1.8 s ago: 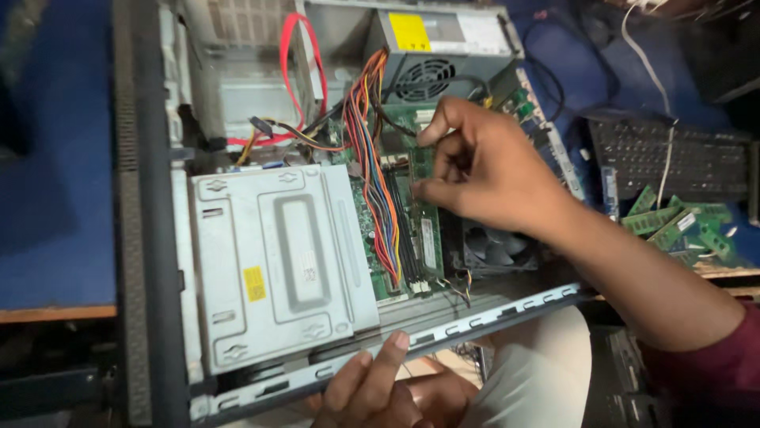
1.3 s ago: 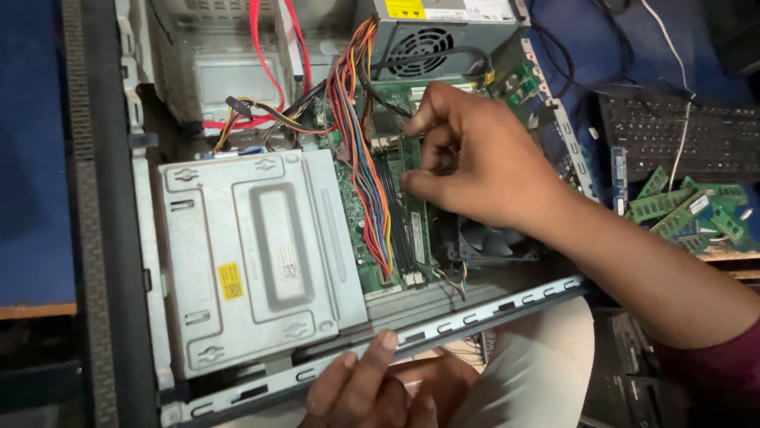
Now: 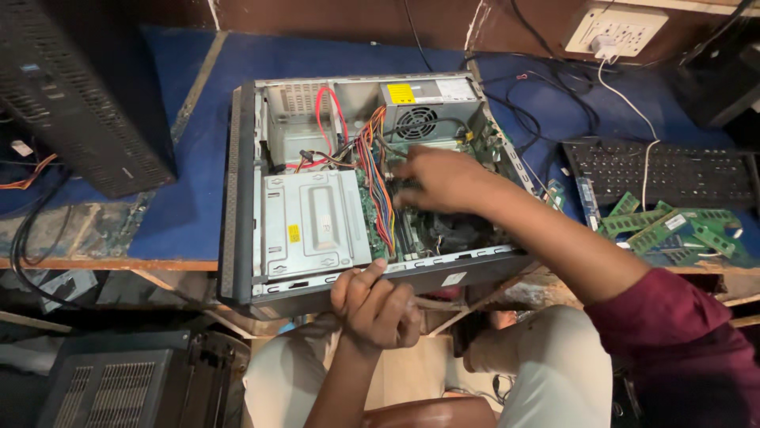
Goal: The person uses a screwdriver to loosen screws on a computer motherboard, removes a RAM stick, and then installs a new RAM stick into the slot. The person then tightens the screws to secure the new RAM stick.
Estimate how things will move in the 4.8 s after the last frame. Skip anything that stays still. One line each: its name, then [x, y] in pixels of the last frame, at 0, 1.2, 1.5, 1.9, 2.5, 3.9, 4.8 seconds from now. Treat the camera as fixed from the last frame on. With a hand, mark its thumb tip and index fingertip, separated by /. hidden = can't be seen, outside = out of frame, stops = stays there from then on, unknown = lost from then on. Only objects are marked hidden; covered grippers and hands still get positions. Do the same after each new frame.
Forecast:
open desktop computer case: [368, 196] [368, 196] [368, 196] [371, 189] [349, 187] [363, 193] [378, 179]
green RAM stick: [404, 220] hidden hidden [405, 204] stops
black power cable: [526, 125] [526, 125] [526, 125] [520, 103] [501, 85] [484, 103] [491, 96]
left hand: [408, 300]/[405, 288] [415, 292]/[411, 285] [371, 242]/[365, 233] [269, 180]/[213, 167] [252, 185]/[196, 172] [285, 198]/[215, 170] [278, 181]/[221, 170]
right hand: [404, 211]/[399, 177] [421, 254]/[400, 205] [401, 235]/[389, 181] [532, 150]/[522, 139] [498, 96]/[500, 82] [485, 96]/[484, 88] [552, 190]/[536, 165]

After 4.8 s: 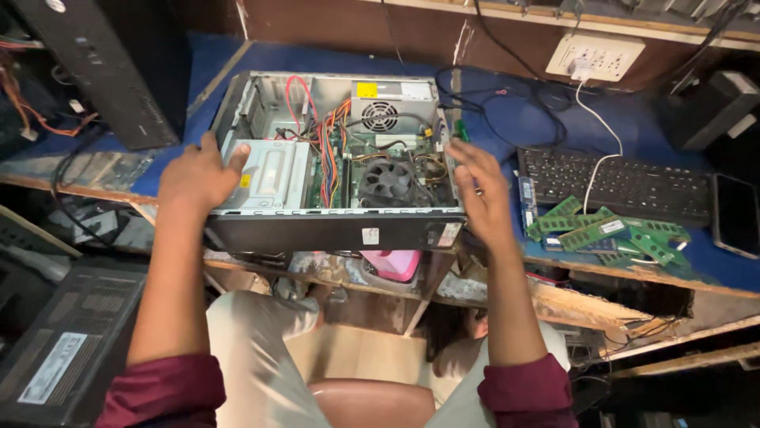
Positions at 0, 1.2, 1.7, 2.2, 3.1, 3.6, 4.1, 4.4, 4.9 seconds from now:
long green-handled screwdriver: [463, 137] [463, 137] [463, 137] [463, 137] [463, 137] [463, 137] [463, 137] [463, 137] [471, 163]
left hand: [245, 150]/[206, 140] [231, 151]/[207, 137] stops
right hand: [460, 169]/[451, 150] [433, 226]/[446, 205] [432, 229]/[450, 195] [449, 222]/[461, 194] [464, 223]/[468, 207] [457, 235]/[466, 207] [504, 203]/[502, 195] [518, 219]/[526, 213] [482, 199]/[486, 193]

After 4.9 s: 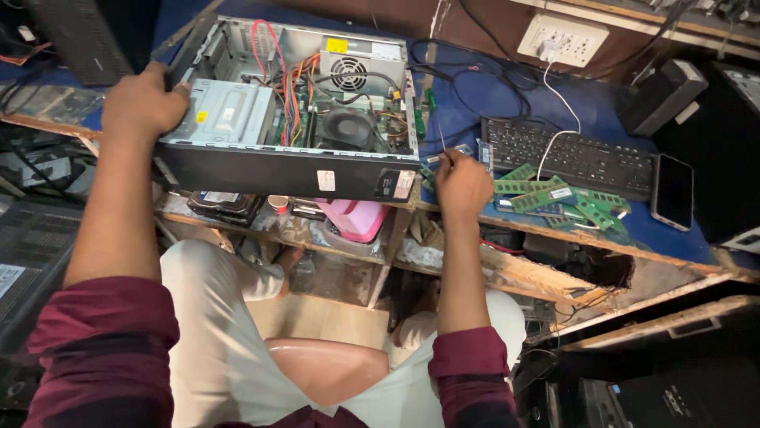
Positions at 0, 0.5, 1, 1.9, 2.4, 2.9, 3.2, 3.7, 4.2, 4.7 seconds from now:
long green-handled screwdriver: [437, 122] [451, 103] [551, 125] [537, 181] [546, 183] [520, 177] [526, 175] [537, 202] [527, 197] [516, 208]
right hand: [444, 157]/[449, 152] [483, 156]/[481, 146] [442, 166]/[436, 165] [432, 170]/[439, 173] [435, 168]/[437, 169] [436, 172]/[429, 174] [435, 174]/[432, 178] stops

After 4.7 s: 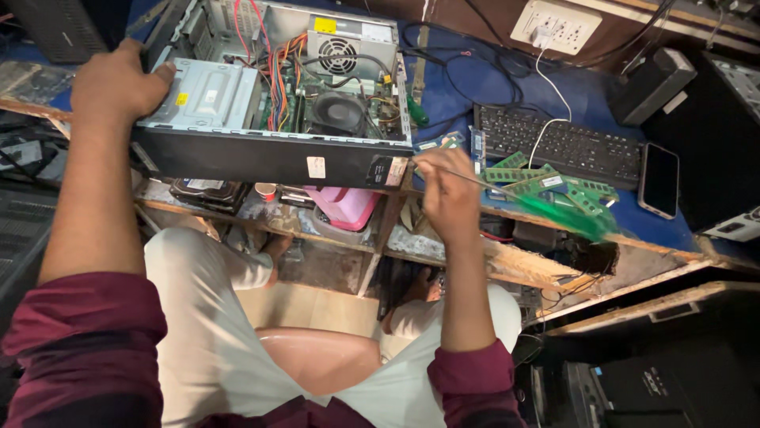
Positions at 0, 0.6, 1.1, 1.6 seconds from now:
long green-handled screwdriver: [508, 191] [529, 186] [527, 177] [539, 156]

